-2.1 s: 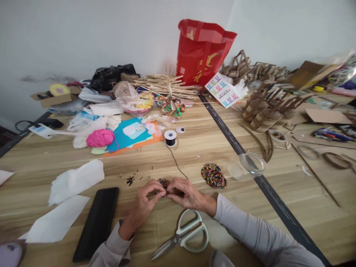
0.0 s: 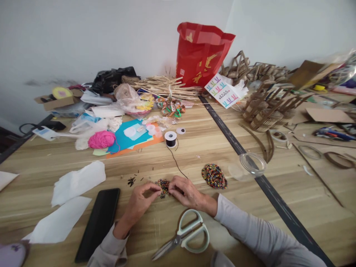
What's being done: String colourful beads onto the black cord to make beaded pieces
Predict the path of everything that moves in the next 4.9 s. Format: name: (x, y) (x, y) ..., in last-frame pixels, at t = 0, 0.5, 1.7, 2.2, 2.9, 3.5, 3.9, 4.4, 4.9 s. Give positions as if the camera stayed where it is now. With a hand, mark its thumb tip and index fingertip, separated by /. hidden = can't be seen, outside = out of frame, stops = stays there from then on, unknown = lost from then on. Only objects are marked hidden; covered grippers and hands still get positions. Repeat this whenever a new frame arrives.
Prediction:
left hand: (160, 191)/(161, 192) (163, 192)/(164, 192) (163, 193)/(164, 193) (164, 194)/(165, 194) (166, 194)/(165, 198) (165, 194)/(164, 197) (166, 194)/(165, 197) (165, 194)/(164, 197) (152, 194)/(153, 196)

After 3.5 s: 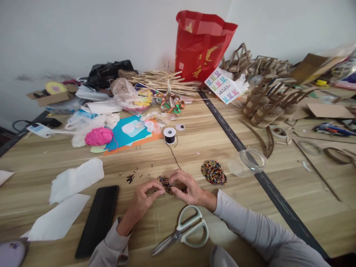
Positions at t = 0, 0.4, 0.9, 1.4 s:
left hand: (164, 191)/(163, 193) (165, 191)/(164, 194) (164, 191)/(164, 194) (151, 191)/(152, 193)
right hand: (172, 191)/(171, 187) (167, 194)/(167, 193) stops

